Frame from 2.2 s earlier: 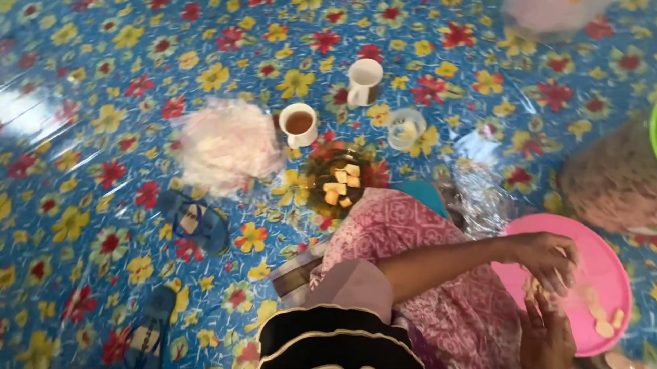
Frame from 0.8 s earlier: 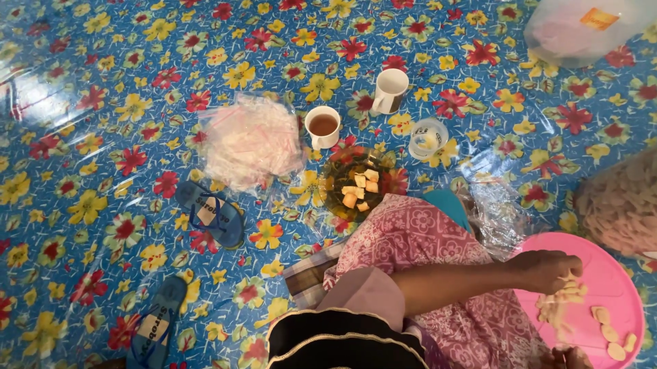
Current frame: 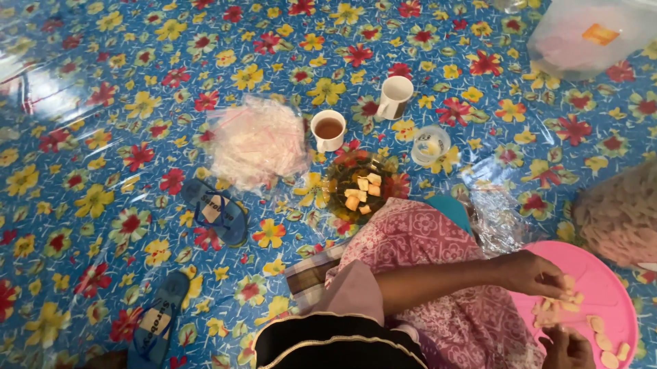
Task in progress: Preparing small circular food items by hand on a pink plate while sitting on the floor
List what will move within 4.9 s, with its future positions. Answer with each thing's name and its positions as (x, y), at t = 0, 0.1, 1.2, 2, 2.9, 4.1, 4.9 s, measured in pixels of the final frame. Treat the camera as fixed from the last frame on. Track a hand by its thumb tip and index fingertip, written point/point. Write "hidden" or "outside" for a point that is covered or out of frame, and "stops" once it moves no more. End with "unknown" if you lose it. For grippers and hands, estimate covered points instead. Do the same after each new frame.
small clear plastic pouch: (554, 311) (560, 314) outside (598, 355) (621, 282) (595, 340) (592, 344)
left hand: (562, 298)/(563, 298) (564, 316)/(564, 317) outside (601, 363)/(624, 354) (609, 280)/(612, 271) (590, 332)/(603, 329) (593, 343)/(613, 339)
right hand: (563, 325)/(559, 329) (560, 315)/(555, 322) outside (583, 366)/(586, 358) (579, 302)/(597, 286) (600, 353)/(613, 357) (587, 351)/(607, 355)

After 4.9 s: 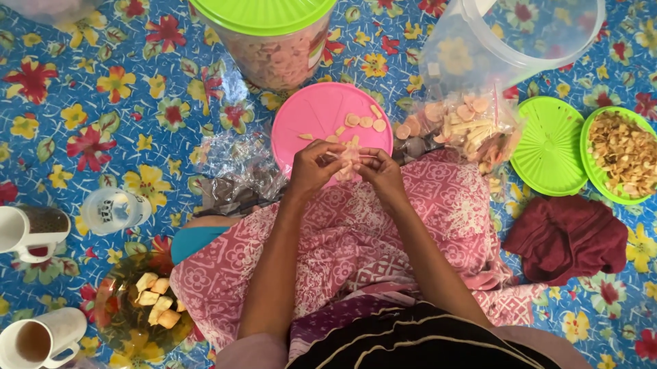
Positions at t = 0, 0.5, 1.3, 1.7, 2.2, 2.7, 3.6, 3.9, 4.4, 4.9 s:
small clear plastic pouch: (348, 161) (348, 156) (334, 144) (341, 145) (351, 159) (349, 156) (332, 141) (327, 137) (328, 140) (342, 146)
round pale cracker: (365, 122) (365, 122) (366, 117) (360, 136) (351, 156) (348, 155) (326, 135) (323, 133) (324, 135) (335, 141)
left hand: (346, 162)/(346, 147) (345, 159)/(345, 144) (331, 148)/(331, 134) (333, 149)/(336, 134) (346, 162)/(348, 145) (350, 166)/(348, 145) (331, 146)/(329, 126) (328, 144)/(326, 124) (329, 145)/(327, 125) (341, 152)/(338, 130)
right hand: (353, 167)/(361, 151) (354, 162)/(357, 140) (368, 122)/(369, 115) (363, 141)/(368, 133) (358, 157)/(361, 148) (355, 165)/(363, 148) (366, 143)/(367, 134) (362, 119)/(359, 106) (358, 132)/(357, 127) (364, 146)/(362, 138)

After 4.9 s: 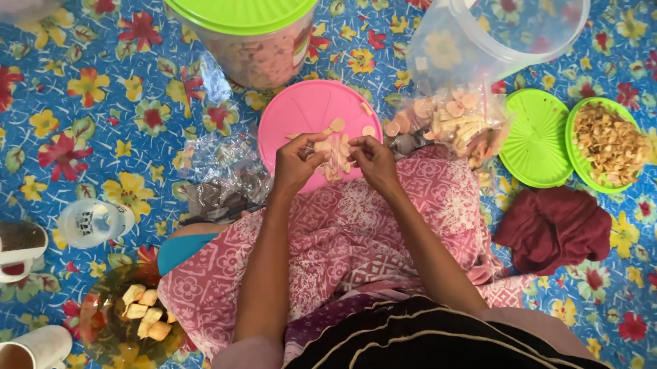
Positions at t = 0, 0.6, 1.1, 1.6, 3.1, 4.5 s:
small clear plastic pouch: (331, 151) (334, 158) (330, 154) (324, 150) (318, 142) (332, 156)
round pale cracker: (337, 125) (337, 125) (337, 125) (337, 125) (344, 142) (337, 154)
left hand: (330, 157)/(325, 135) (332, 165)/(330, 141) (333, 159)/(330, 134) (329, 153)/(326, 130) (325, 145)/(318, 123) (337, 156)/(336, 144)
right hand: (353, 150)/(350, 141) (347, 155)/(348, 146) (342, 155)/(345, 146) (330, 156)/(335, 148) (348, 140)/(349, 134) (344, 158)/(350, 146)

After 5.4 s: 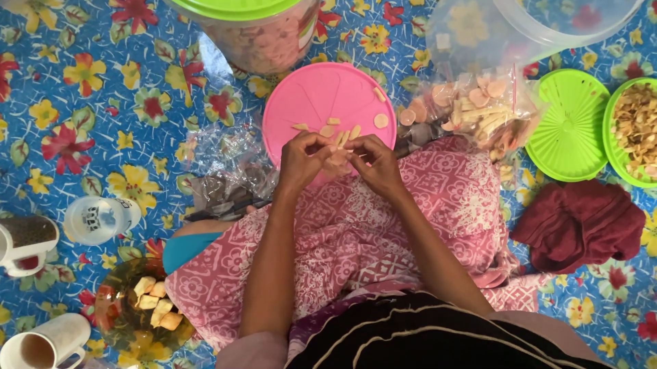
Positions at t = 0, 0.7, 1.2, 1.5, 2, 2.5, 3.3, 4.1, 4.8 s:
small clear plastic pouch: (335, 159) (338, 168) (349, 174) (352, 178) (353, 184) (479, 120) hidden hidden hidden
bunch of empty clear plastic pouches: (229, 166) (229, 166) (229, 166) (229, 166) (229, 166) (229, 166) (229, 166) (243, 170) (240, 168)
left hand: (332, 151)/(332, 143) (340, 155)/(336, 137) (354, 186)/(352, 164) (355, 186)/(354, 170) (349, 172)/(347, 177) (300, 133)/(300, 131) (233, 167)/(222, 156) (257, 159)/(249, 153) (247, 146)/(245, 142)
right hand: (347, 155)/(347, 145) (348, 163)/(351, 155) (359, 173)/(362, 160) (363, 176)/(365, 168) (363, 189)/(363, 181) (466, 119)/(468, 109) (379, 173)/(380, 160) (381, 173)/(381, 162) (382, 179)/(382, 167)

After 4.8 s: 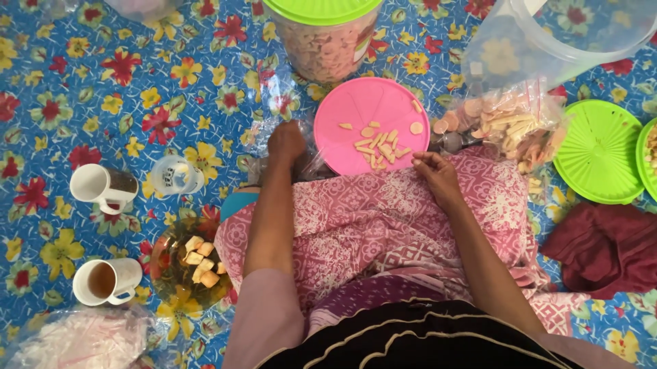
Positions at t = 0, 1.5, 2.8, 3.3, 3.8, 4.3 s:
small clear plastic pouch: hidden hidden hidden (316, 118) (346, 124) (373, 140)
bunch of empty clear plastic pouches: (291, 149) (277, 107) (288, 123) (272, 118) (285, 136) (289, 147)
left hand: (298, 132)/(296, 131) (265, 105)/(261, 102) (273, 107)/(275, 105) (247, 98)/(247, 96) (272, 123)/(257, 107) (365, 146)/(363, 130)
right hand: (414, 162)/(415, 153) (326, 137)/(328, 119) (308, 99)/(308, 104) (330, 113)/(331, 111) (356, 128)/(363, 122) (381, 149)/(387, 138)

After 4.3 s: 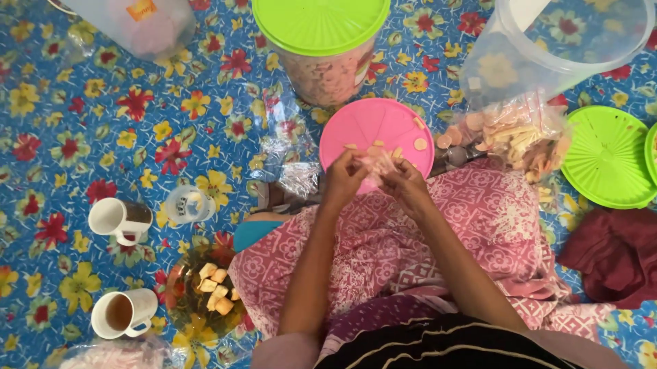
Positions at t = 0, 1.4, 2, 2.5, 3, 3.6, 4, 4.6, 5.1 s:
small clear plastic pouch: (376, 164) (389, 168) (399, 177) (399, 180) (402, 177) (403, 176) (392, 167) (382, 162) (394, 174)
left hand: (368, 170)/(365, 155) (377, 169)/(378, 153) (403, 189)/(403, 183) (395, 183)/(389, 183) (401, 185)/(394, 186) (400, 189)/(399, 170) (388, 175)/(387, 162) (379, 169)/(375, 157) (387, 182)/(388, 169)
right hand: (384, 172)/(389, 161) (406, 175)/(405, 171) (398, 190)/(399, 188) (403, 187)/(409, 184) (409, 187)/(404, 187) (411, 186)/(407, 185) (422, 169)/(418, 160) (415, 171)/(413, 165) (405, 179)/(404, 174)

